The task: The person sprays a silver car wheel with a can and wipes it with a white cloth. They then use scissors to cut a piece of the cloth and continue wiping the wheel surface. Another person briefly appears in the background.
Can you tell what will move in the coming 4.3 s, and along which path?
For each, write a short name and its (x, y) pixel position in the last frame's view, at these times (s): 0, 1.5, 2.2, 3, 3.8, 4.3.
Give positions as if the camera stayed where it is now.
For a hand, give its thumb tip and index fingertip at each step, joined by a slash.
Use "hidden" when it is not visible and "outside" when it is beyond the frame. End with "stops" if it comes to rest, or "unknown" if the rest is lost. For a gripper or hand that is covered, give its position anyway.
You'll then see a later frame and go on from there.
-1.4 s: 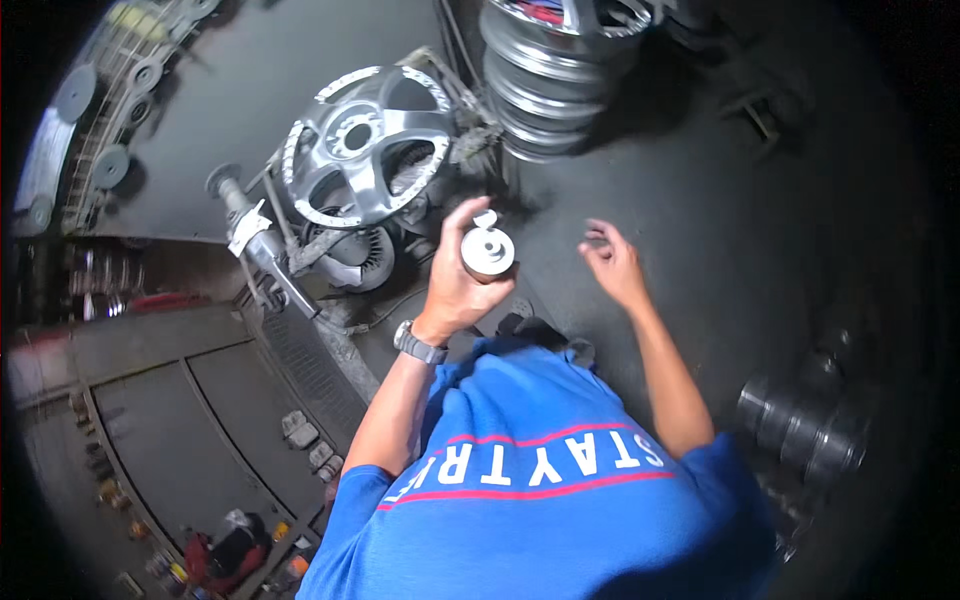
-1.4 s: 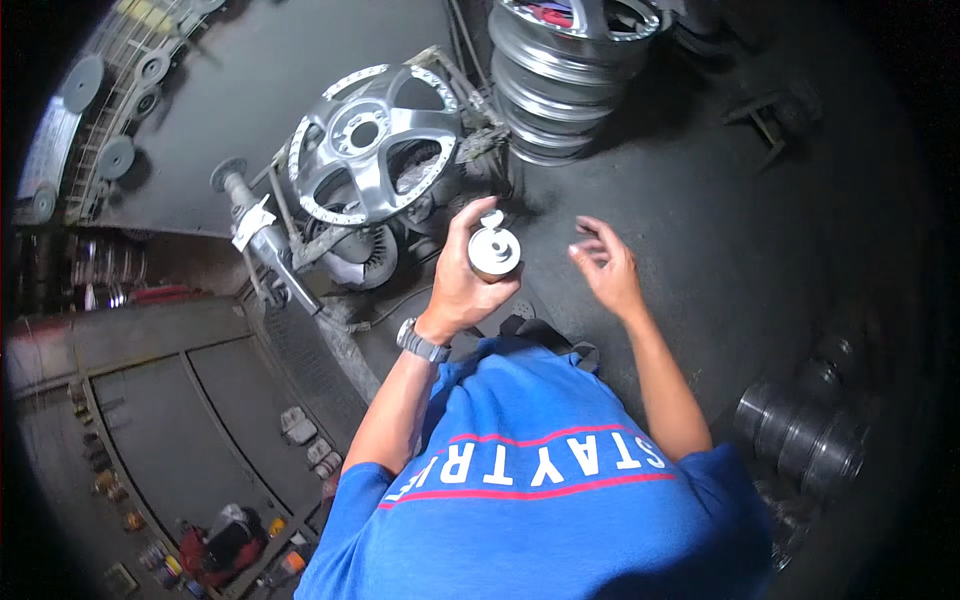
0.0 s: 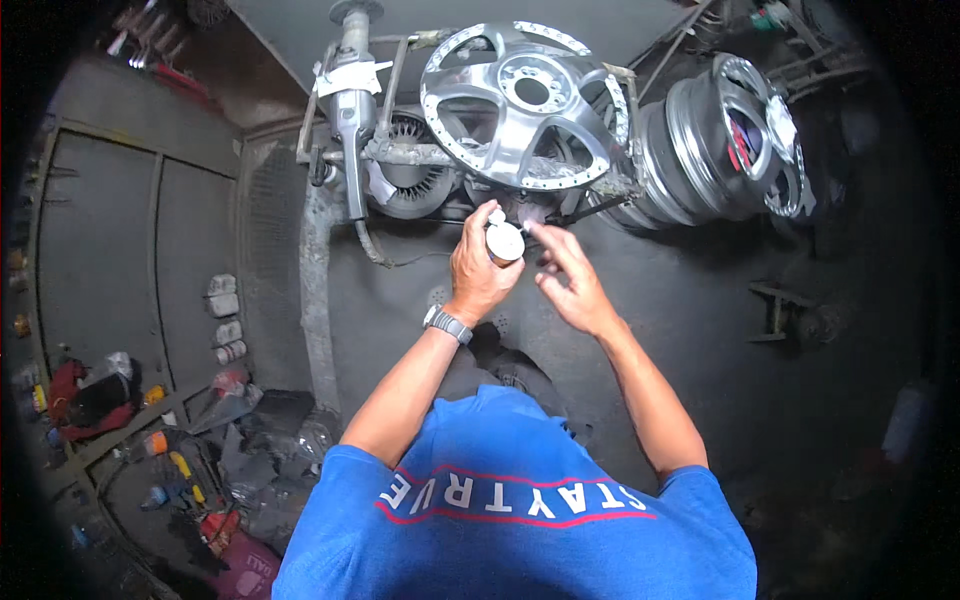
small bottle with white flip-top cap: (504, 243) (482, 292) stops
left hand: (519, 256)/(493, 203) (498, 287)/(451, 271) (502, 286)/(453, 269) (495, 281)/(450, 263) (496, 278)/(448, 263) (496, 283)/(447, 272)
right hand: (543, 276)/(532, 223) (532, 189)/(514, 166) (528, 153)/(520, 126) (523, 145)/(516, 114) (526, 151)/(520, 118) (526, 176)/(511, 146)

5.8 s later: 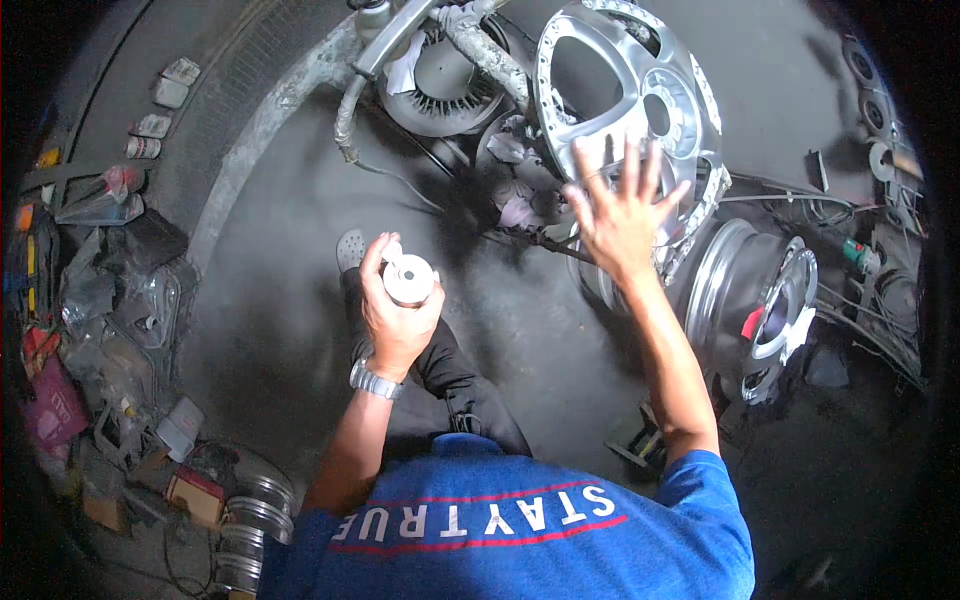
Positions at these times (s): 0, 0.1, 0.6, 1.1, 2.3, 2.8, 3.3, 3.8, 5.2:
small bottle with white flip-top cap: (408, 280) (407, 283) (400, 281) (407, 277) (418, 264) (430, 255) (431, 251) (444, 249) (450, 258)
left hand: (433, 280)/(383, 237) (433, 281)/(382, 238) (427, 279)/(376, 237) (432, 278)/(383, 233) (444, 266)/(401, 211) (459, 259)/(417, 200) (457, 255)/(421, 196) (466, 254)/(434, 194) (475, 260)/(439, 200)
right hand: (569, 191)/(576, 150) (558, 197)/(563, 155) (555, 204)/(558, 162) (559, 201)/(564, 158) (614, 165)/(641, 143) unknown

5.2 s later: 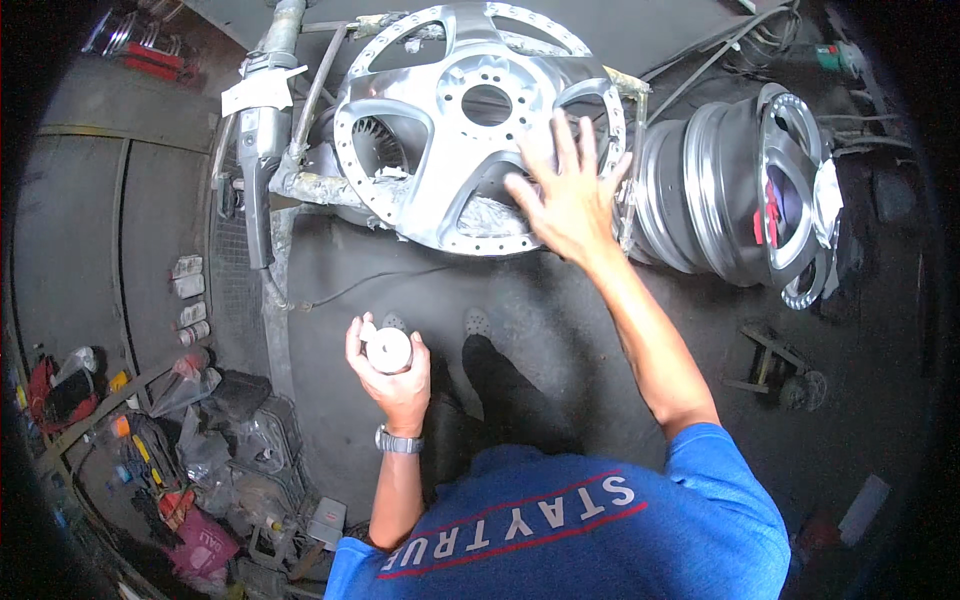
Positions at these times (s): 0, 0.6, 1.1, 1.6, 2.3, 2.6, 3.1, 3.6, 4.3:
small bottle with white flip-top cap: (389, 351) (390, 354) (392, 353) (388, 355) (388, 353) (384, 350) (455, 280) (539, 400) (523, 395)
left hand: (415, 338)/(354, 319) (417, 342)/(356, 323) (418, 342)/(357, 324) (415, 343)/(352, 326) (417, 341)/(354, 319) (416, 339)/(348, 311) (482, 298)/(447, 212) (523, 387)/(573, 378) (524, 417)/(562, 357)
right hand: (520, 172)/(534, 132) (530, 174)/(541, 130) (533, 167)/(546, 124) (520, 179)/(536, 139) (531, 177)/(552, 138) (532, 183)/(559, 148) (507, 345)/(527, 271) (548, 438)/(551, 400) (539, 478)/(556, 420)

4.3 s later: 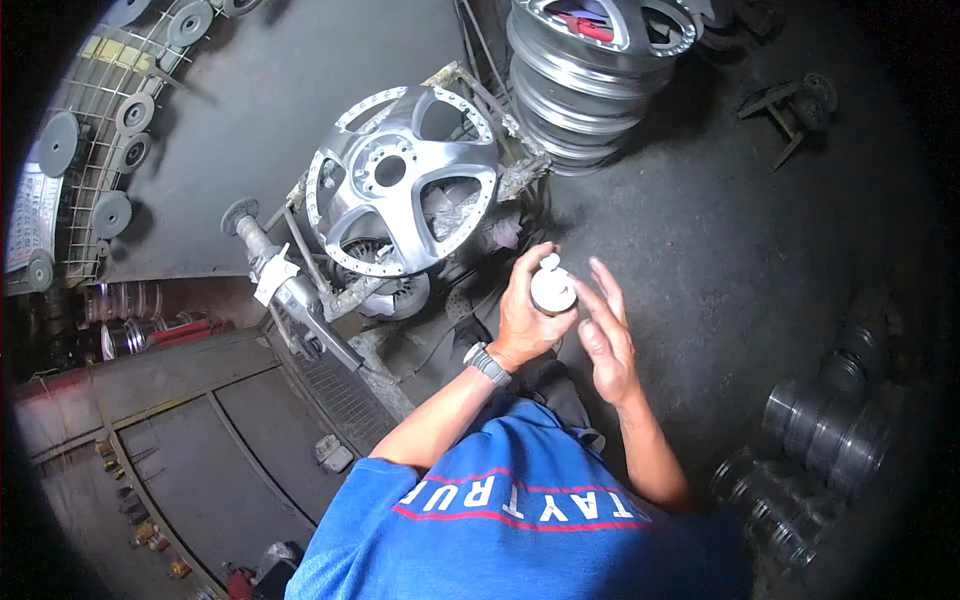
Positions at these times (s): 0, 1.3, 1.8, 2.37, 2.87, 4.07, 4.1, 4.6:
small bottle with white flip-top cap: (552, 291) (338, 263) (341, 261) (336, 262) (341, 263) (358, 258) stops
left hand: (573, 306)/(545, 245) (372, 264)/(326, 226) (373, 263)/(330, 220) (369, 263)/(325, 223) (375, 264)/(330, 224) (393, 260)/(345, 220) stops
right hand: (589, 322)/(571, 280) (443, 186)/(462, 158) (434, 187)/(450, 157) (433, 184)/(452, 157) (460, 180)/(483, 158) (481, 171)/(503, 152) (482, 174)/(503, 155) (485, 184)/(507, 164)

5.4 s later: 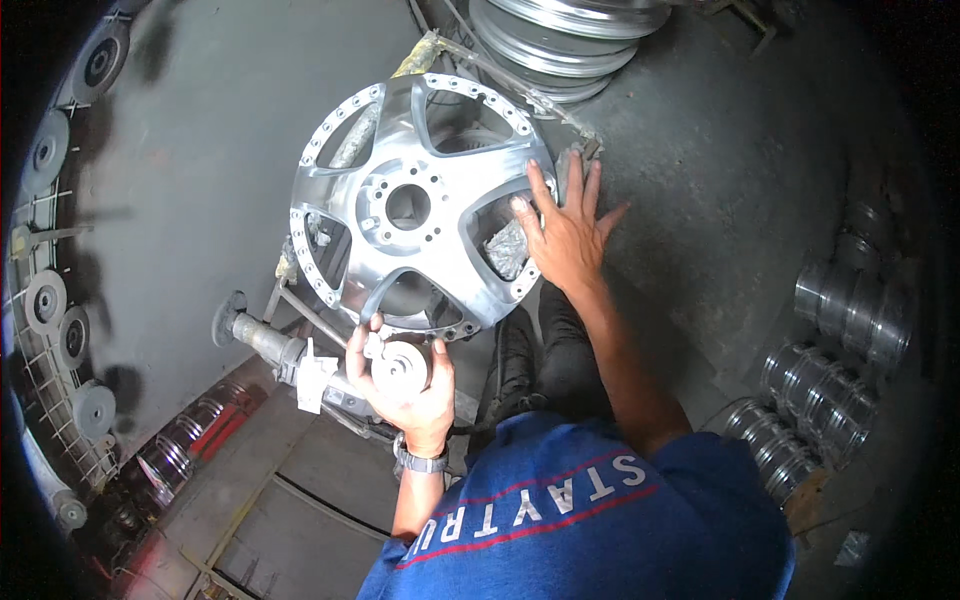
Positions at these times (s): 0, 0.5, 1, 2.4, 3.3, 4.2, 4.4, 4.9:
small bottle with white flip-top cap: (399, 369) (394, 377) (391, 375) (405, 358) (408, 360) (404, 370) (403, 367) (419, 373)
left hand: (439, 344)/(357, 328) (433, 351)/(352, 335) (430, 349)/(350, 334) (445, 335)/(364, 312) (448, 334)/(364, 315) (437, 342)/(355, 333) (437, 342)/(354, 336) (443, 332)/(365, 358)
right hand: (502, 212)/(522, 169) (474, 232)/(485, 184) (470, 241)/(473, 196) (534, 213)/(549, 176) (507, 194)/(521, 154) (473, 223)/(464, 177) (467, 201)/(449, 160) (453, 185)/(421, 153)

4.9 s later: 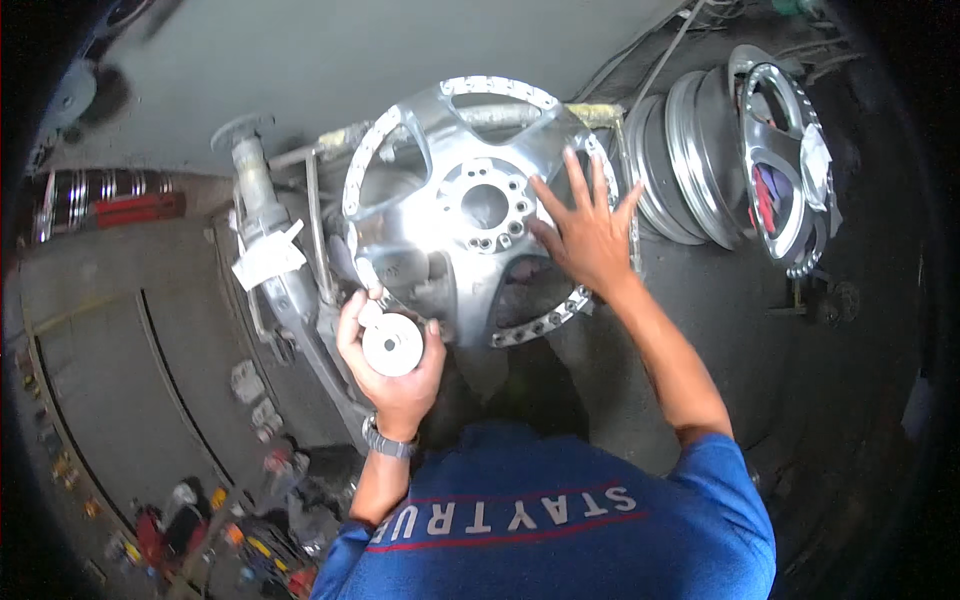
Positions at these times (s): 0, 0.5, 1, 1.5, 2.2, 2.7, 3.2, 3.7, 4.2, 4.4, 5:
small bottle with white flip-top cap: (391, 343) (471, 369) (458, 366) (467, 372) (471, 370) (467, 369) (469, 359) (479, 350) (485, 343) (491, 318) (607, 332)
left hand: (434, 327)/(359, 293) (507, 344)/(427, 329) (489, 338)/(409, 330) (499, 342)/(416, 338) (504, 339)/(420, 336) (503, 338)/(418, 334) (505, 332)/(420, 320) (509, 323)/(436, 304) (518, 322)/(445, 300) (529, 298)/(450, 271) (590, 346)/(610, 302)
right hand: (530, 224)/(534, 180) (533, 208)/(523, 166) (535, 196)/(518, 155) (553, 204)/(535, 163) (546, 216)/(529, 174) (543, 203)/(530, 161) (551, 179)/(553, 140) (550, 170)/(552, 138) (558, 152)/(562, 129) (577, 196)/(557, 163) (639, 372)/(622, 331)

